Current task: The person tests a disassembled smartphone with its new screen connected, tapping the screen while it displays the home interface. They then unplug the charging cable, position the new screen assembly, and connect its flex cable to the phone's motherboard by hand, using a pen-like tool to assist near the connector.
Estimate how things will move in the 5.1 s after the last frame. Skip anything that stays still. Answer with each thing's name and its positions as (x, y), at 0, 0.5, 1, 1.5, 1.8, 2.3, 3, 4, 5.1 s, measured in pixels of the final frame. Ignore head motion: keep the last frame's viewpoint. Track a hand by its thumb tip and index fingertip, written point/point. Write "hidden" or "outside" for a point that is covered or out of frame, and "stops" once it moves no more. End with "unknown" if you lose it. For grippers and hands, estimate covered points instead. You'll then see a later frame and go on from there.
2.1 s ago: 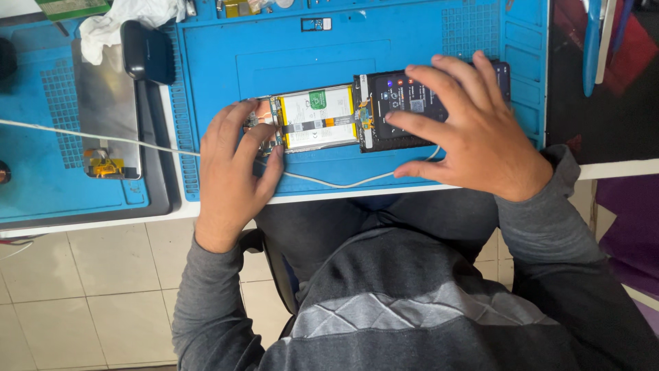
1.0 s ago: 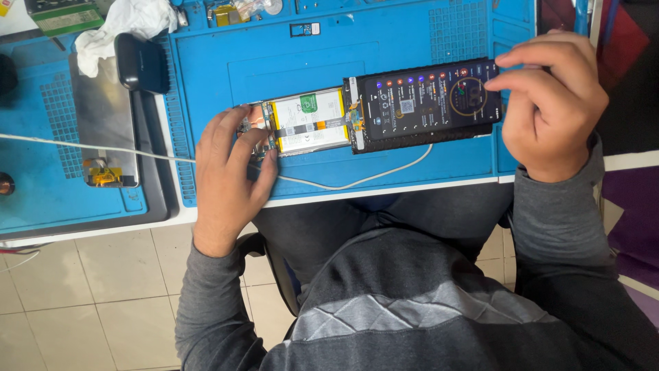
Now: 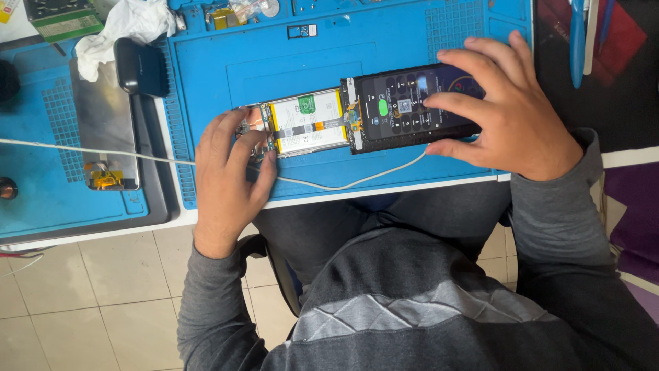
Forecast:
right hand: (429, 157)/(433, 105) (428, 162)/(431, 126) (412, 146)/(416, 89) (411, 160)/(408, 103) (417, 168)/(413, 128) (406, 158)/(400, 102) (440, 151)/(443, 119) (447, 137)/(440, 121) (410, 151)/(387, 81)

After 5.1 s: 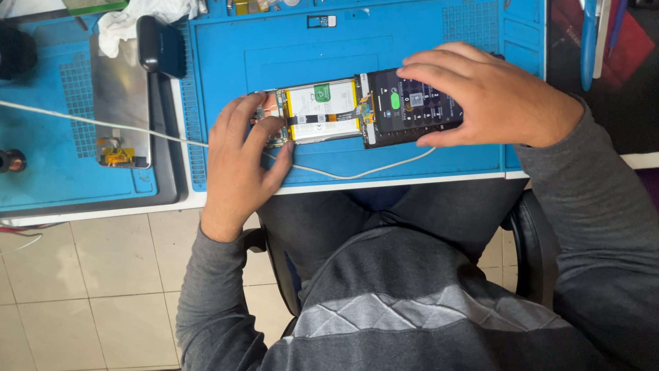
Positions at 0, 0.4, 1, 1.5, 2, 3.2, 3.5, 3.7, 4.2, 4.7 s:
right hand: (423, 145)/(405, 73) (424, 143)/(409, 75) (412, 144)/(400, 82) (306, 196)/(301, 146) (303, 200)/(297, 148) (303, 195)/(298, 147) stops

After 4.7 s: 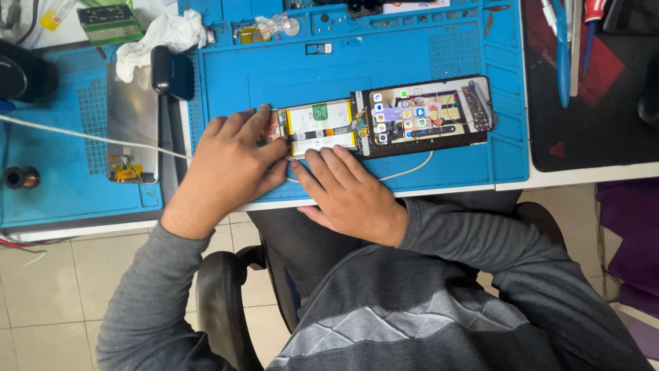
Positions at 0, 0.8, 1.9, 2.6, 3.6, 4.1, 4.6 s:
left hand: (281, 162)/(277, 147) (260, 152)/(278, 142) (259, 154)/(281, 141) (263, 155)/(280, 144) (264, 155)/(281, 142) (260, 158)/(280, 143) (260, 158)/(281, 144)
right hand: (301, 207)/(298, 162) (304, 204)/(288, 164) (303, 209)/(286, 165) (303, 203)/(286, 163) (368, 174)/(361, 142) (431, 140)/(431, 99) (443, 151)/(439, 127)

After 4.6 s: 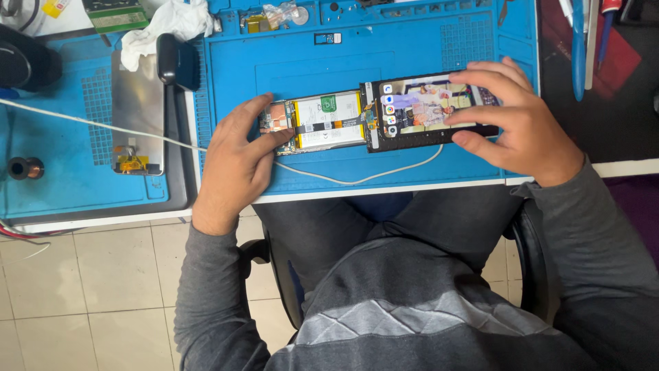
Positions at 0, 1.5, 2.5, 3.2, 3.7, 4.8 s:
left hand: (268, 149)/(289, 134) (267, 150)/(287, 133) (269, 144)/(276, 131) (265, 145)/(275, 128) (267, 143)/(273, 127) (265, 139)/(270, 123)
right hand: (454, 144)/(451, 119) (519, 89)/(513, 90) (469, 288)/(462, 292) (422, 178)/(396, 173) unknown

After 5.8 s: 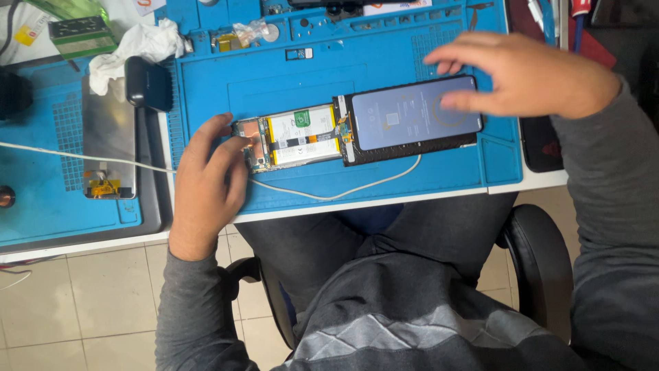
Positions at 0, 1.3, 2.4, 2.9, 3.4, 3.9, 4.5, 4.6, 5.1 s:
left hand: (239, 159)/(243, 141) (241, 159)/(246, 141) (223, 152)/(221, 136) (216, 150)/(212, 135) stops
right hand: (450, 109)/(434, 63) (408, 129)/(409, 94) (341, 69)/(339, 56) (264, 134)/(253, 123) (251, 140)/(249, 133) (255, 137)/(250, 132) (257, 130)/(252, 131) (258, 131)/(251, 132) (305, 119)/(283, 83)

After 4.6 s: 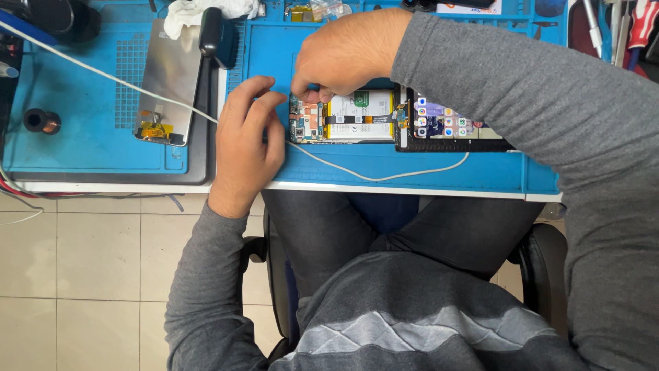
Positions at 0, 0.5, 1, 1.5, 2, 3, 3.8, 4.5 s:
phone screen assembly: (448, 126) (448, 126) (472, 118) (479, 119) (478, 68) (478, 63) (446, 117) (446, 117)
white charging cable: (321, 161) (321, 161) (321, 161) (321, 161) (321, 161) (334, 166) (301, 211) (7, 219)
left hand: (271, 114)/(278, 98) (273, 115)/(280, 98) (423, 150)/(439, 72) (438, 161)/(475, 71) (436, 107)/(437, 27) (432, 111)/(430, 19) (406, 296)/(410, 261) (117, 295)/(108, 286)
right hand: (317, 102)/(308, 103) (372, 95)/(357, 58) (498, 158)/(491, 81) (500, 156)/(490, 80) (549, 51)/(556, 51) (446, 160)/(454, 148) (564, 299)/(573, 273) (466, 206)/(463, 205)

